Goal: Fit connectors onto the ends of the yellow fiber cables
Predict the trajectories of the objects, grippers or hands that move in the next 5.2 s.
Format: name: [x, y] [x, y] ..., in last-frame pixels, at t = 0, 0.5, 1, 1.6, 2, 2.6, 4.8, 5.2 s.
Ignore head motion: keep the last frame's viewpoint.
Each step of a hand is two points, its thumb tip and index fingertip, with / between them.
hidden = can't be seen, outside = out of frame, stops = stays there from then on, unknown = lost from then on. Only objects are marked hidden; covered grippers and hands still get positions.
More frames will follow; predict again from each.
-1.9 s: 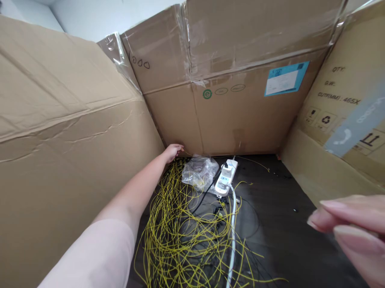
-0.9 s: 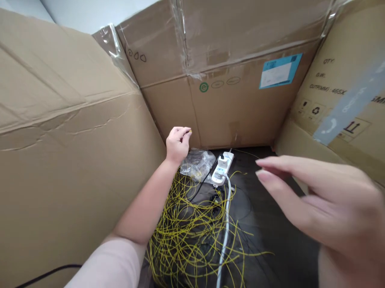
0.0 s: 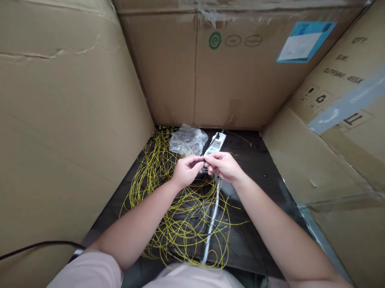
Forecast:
yellow fiber cable: [200, 164] [199, 165] [196, 166] [200, 163] [202, 167] [200, 156] [286, 152] [213, 174]
left hand: [205, 163]/[206, 161] [201, 164]/[203, 167] [199, 164]/[199, 169] [201, 163]/[201, 163] [200, 166]/[204, 168] [191, 159]/[195, 154] [167, 153]/[167, 145] [207, 173]/[212, 166]
right hand: [207, 158]/[205, 161] [203, 162]/[201, 162] [204, 168]/[201, 171] [203, 162]/[201, 167] [204, 168]/[204, 173] [214, 149]/[213, 151] outside [219, 168]/[210, 159]

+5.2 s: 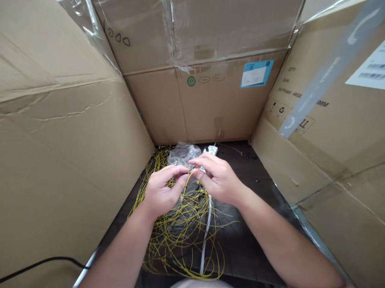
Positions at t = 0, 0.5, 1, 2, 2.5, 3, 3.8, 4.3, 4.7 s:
yellow fiber cable: [189, 178] [244, 138] [254, 151] [248, 175] [247, 170] stops
left hand: [188, 179]/[190, 173] [180, 170]/[180, 168] [192, 181]/[194, 180] [188, 187]/[186, 190] [188, 187]/[191, 192] [188, 188]/[191, 184] [183, 184]/[185, 185] [185, 185]/[187, 185] [187, 182]/[189, 181]
right hand: [195, 173]/[188, 167] [255, 133]/[250, 142] [284, 133]/[272, 144] [233, 166]/[230, 151] [194, 185]/[187, 182] [189, 190]/[188, 187] [195, 186]/[196, 188] [194, 187]/[195, 187] [187, 181]/[185, 184]

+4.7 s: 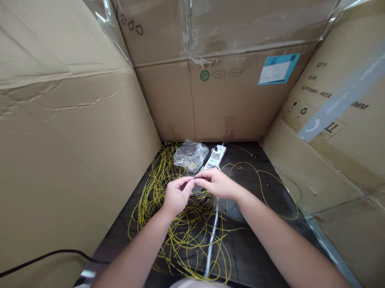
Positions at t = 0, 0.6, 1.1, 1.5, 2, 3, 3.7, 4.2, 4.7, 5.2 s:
thin black wire: [194, 179] [195, 181] [202, 171] [233, 164] [210, 175] [267, 150] [294, 154] [295, 163] [199, 189] [203, 181]
left hand: [195, 182]/[197, 181] [195, 186]/[198, 182] [193, 186]/[193, 185] [192, 188]/[192, 188] [194, 190]/[193, 189] [194, 189]/[192, 189] [192, 193]/[189, 194] [190, 196]/[187, 197] [199, 190]/[198, 188] [191, 192]/[191, 194]
right hand: [196, 181]/[193, 184] [198, 183]/[198, 191] [224, 154]/[224, 158] [303, 137]/[308, 150] [229, 164]/[231, 156] [297, 125]/[299, 126] outside outside [200, 195]/[197, 197] [205, 176]/[207, 180]

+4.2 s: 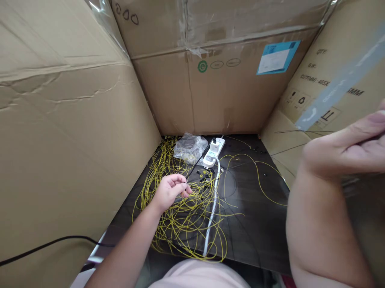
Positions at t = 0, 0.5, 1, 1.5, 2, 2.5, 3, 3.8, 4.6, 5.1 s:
thin black wire: [286, 147] [197, 177] [200, 169] [227, 178] [221, 183] [226, 190] [226, 191] [228, 177] [227, 183] [226, 188]
left hand: [188, 184]/[186, 185] [196, 177]/[196, 176] [189, 179]/[189, 182] [181, 190]/[181, 197] [194, 169]/[197, 163] [197, 163]/[198, 167] [200, 165]/[203, 166] [200, 170]/[202, 173] stops
right hand: outside/[383, 102] [197, 181]/[195, 184] [202, 164]/[204, 168] [218, 150]/[221, 155] [202, 164]/[202, 170] [201, 160]/[204, 167] [200, 163]/[201, 169] [224, 139]/[224, 143] [203, 170]/[197, 168] [210, 163]/[212, 168]

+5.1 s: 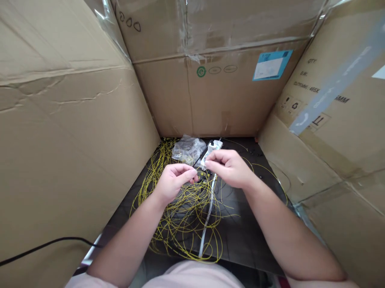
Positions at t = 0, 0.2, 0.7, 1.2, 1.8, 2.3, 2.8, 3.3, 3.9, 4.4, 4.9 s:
thin black wire: [221, 188] [225, 176] [258, 155] [272, 153] [294, 149] hidden hidden hidden hidden hidden hidden
yellow fiber cable: [203, 169] [220, 146] [239, 125] [202, 170] [256, 110] [245, 162] [233, 156] stops
yellow fiber cable: hidden hidden hidden hidden hidden hidden hidden hidden [169, 144] [168, 135] [188, 161]
left hand: [197, 172]/[198, 177] [193, 171]/[194, 177] [188, 171]/[190, 176] [201, 172]/[202, 175] [190, 170]/[190, 175] [200, 178]/[197, 180] [179, 160]/[180, 165] [170, 144]/[168, 150] [171, 143]/[170, 143] [166, 137]/[166, 138] [189, 157]/[191, 159]
right hand: [206, 164]/[208, 169] [231, 138]/[237, 143] [269, 122]/[268, 127] [203, 171]/[198, 177] [320, 115]/[310, 122] [256, 151]/[260, 147] [248, 147]/[248, 141] [234, 151]/[233, 147] [229, 153]/[227, 148] [226, 154]/[223, 151] [210, 149]/[208, 143]

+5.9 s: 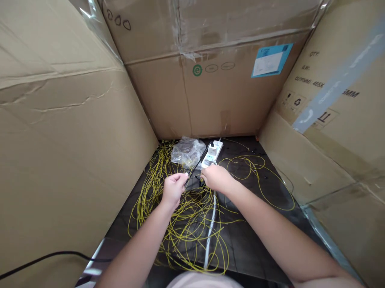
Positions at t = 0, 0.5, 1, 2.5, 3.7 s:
yellow fiber cable: [186, 178] [187, 178] [187, 178] [191, 175] [223, 160]
left hand: [189, 174]/[189, 178] [188, 174]/[189, 178] [188, 175]/[189, 178] [193, 178]/[197, 175] [170, 171]/[171, 166]
right hand: [203, 176]/[206, 177] [207, 179]/[205, 179] [207, 180]/[204, 179] [190, 173]/[197, 180] [276, 126]/[274, 136]

